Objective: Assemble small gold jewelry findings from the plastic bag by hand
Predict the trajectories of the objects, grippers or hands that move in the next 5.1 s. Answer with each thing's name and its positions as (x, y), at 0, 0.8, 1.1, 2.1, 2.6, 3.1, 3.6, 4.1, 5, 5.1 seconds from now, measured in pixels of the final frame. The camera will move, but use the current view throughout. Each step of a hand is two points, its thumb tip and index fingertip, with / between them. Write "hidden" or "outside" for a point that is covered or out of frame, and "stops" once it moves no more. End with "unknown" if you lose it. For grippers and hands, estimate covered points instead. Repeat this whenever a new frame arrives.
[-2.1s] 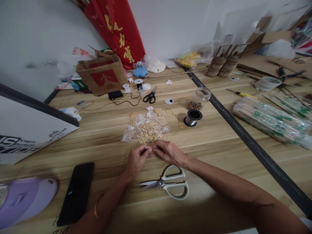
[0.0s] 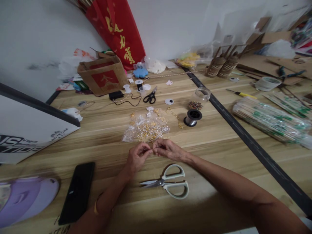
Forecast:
left hand: (152, 151)/(150, 150) (152, 151)/(153, 154) (151, 152)/(152, 156) (147, 146)/(146, 148) (147, 145)/(147, 147) (148, 145)/(150, 147) (149, 147)/(148, 150) (148, 148)/(148, 153) (152, 151)/(149, 152) (151, 151)/(148, 152)

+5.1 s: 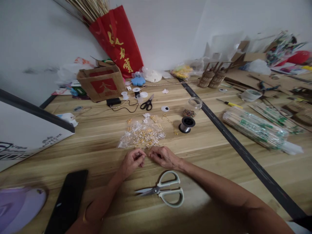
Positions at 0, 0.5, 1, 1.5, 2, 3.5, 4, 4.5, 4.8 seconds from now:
thin clear line strung with small gold beads: (148, 155) (147, 155) (162, 153) (163, 154) (159, 154) stops
left hand: (147, 157)/(145, 158) (147, 157)/(145, 157) (146, 158)/(143, 158) (145, 157)/(143, 159) (140, 153)/(139, 154) (152, 155)/(153, 156) (154, 155)/(154, 158) (144, 157)/(145, 159) (145, 153)/(146, 155)
right hand: (151, 156)/(150, 159) (152, 154)/(148, 154) (174, 143)/(171, 143) (167, 151)/(168, 151) (164, 154)/(166, 155) (167, 150)/(167, 150) (172, 150)/(168, 149) (173, 148)/(172, 150) (171, 149)/(171, 152)

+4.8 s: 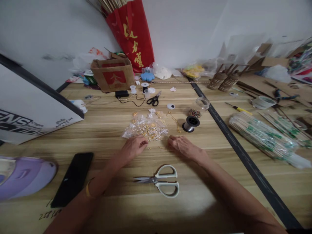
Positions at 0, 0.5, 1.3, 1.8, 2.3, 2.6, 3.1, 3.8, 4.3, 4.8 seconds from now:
left hand: (147, 145)/(148, 146) (162, 147)/(162, 149) (158, 149)/(158, 151) (159, 149)/(159, 151) (158, 149)/(159, 150) (159, 149)/(159, 150) (159, 149)/(159, 150) (157, 150)/(160, 151) (159, 144)/(157, 147) unknown
right hand: (172, 145)/(172, 147) (174, 142)/(173, 144) (169, 147)/(171, 148) (170, 147)/(170, 149) (168, 145)/(167, 145) stops

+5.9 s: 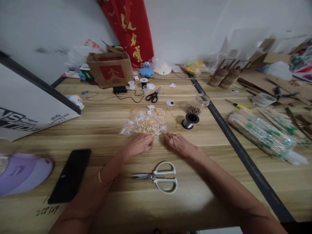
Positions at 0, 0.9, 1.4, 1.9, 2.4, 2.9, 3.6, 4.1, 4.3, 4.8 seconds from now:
thin clear line strung with small gold beads: (160, 146) (160, 145) (158, 144) (158, 143) (157, 137) (158, 139) (161, 141) (161, 145) stops
left hand: (149, 145)/(150, 147) (148, 143)/(150, 145) (148, 144)/(149, 146) (147, 144)/(149, 146) (149, 140)/(154, 139) (150, 137)/(153, 139) (155, 143)/(159, 142) (154, 144)/(155, 145) (155, 144)/(156, 143) (154, 144)/(155, 146)
right hand: (168, 142)/(166, 143) (164, 139)/(164, 140) (162, 144)/(160, 142) (161, 143)/(161, 144) (160, 143)/(160, 143) (165, 140)/(165, 143) (170, 137)/(170, 139) (175, 135)/(176, 138) stops

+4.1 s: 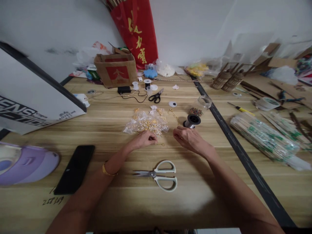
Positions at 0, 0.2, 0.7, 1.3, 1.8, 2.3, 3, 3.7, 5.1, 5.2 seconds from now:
thin clear line strung with small gold beads: (163, 144) (162, 144) (162, 144) (158, 141) (156, 141) (151, 144) (151, 144) (151, 143) (157, 142) (157, 142)
left hand: (156, 143)/(156, 144) (156, 142)/(158, 142) (156, 143)/(157, 145) (156, 144)/(156, 145) (148, 142)/(150, 142) (144, 144)/(145, 146) (142, 144)/(143, 146) (142, 144)/(143, 146) (155, 144)/(156, 145) (155, 144)/(156, 145)
right hand: (176, 135)/(177, 138) (176, 135)/(177, 138) (176, 135)/(176, 137) (159, 144)/(158, 145) (162, 144)/(161, 146) stops

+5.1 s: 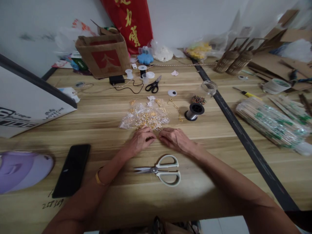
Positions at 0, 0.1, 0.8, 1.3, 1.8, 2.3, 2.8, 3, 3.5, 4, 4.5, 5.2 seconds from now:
thin clear line strung with small gold beads: (156, 137) (156, 137) (150, 138) (150, 139) (150, 140) (152, 140) (156, 139) stops
left hand: (155, 139)/(156, 140) (155, 139)/(155, 140) (147, 138)/(146, 138) (145, 140)/(145, 142) (144, 141)/(144, 143) (151, 137)/(154, 138) (156, 140)/(155, 141) (156, 140)/(155, 141) (155, 140)/(154, 142) (154, 140)/(154, 141) stops
right hand: (161, 138)/(162, 140) (161, 138)/(162, 140) (161, 138)/(163, 140) (162, 138)/(163, 140) (161, 138)/(163, 140) (161, 139)/(161, 141) (160, 138)/(162, 141) (161, 137)/(163, 140) (161, 138)/(156, 134) (158, 139)/(156, 141) stops

